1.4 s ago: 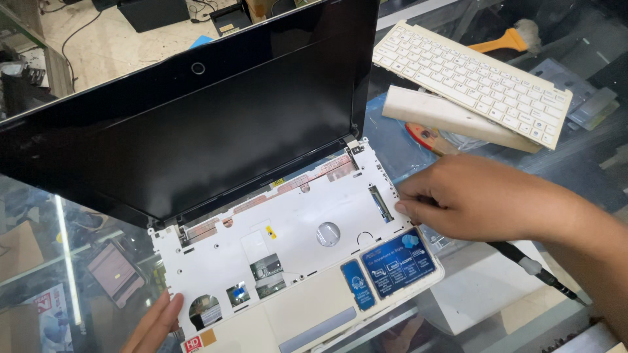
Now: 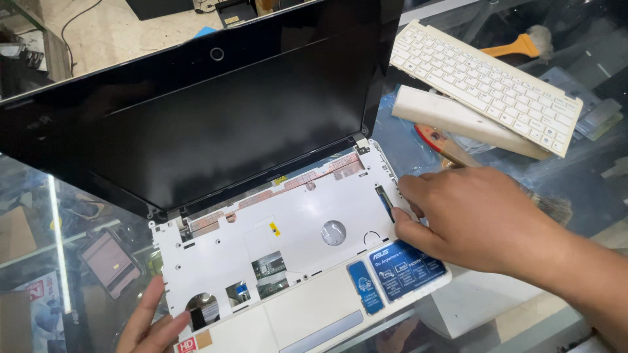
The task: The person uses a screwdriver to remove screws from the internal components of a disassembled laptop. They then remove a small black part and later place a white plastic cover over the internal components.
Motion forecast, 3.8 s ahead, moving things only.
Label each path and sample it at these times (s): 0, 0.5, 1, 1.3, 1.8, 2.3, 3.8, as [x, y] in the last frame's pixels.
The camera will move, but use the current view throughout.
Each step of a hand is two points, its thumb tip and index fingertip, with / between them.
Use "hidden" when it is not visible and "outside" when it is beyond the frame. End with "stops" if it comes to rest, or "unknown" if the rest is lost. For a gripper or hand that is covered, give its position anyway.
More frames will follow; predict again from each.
white plastic laptop top cover: [300, 251] [309, 254] [309, 262] [319, 261] [330, 264] [329, 263] [306, 254]
right hand: [395, 214]/[429, 214] [399, 213]/[440, 214] [400, 216]/[440, 217] [403, 217]/[440, 220] [411, 217]/[449, 220] [407, 215]/[446, 217] [434, 189]/[377, 164]

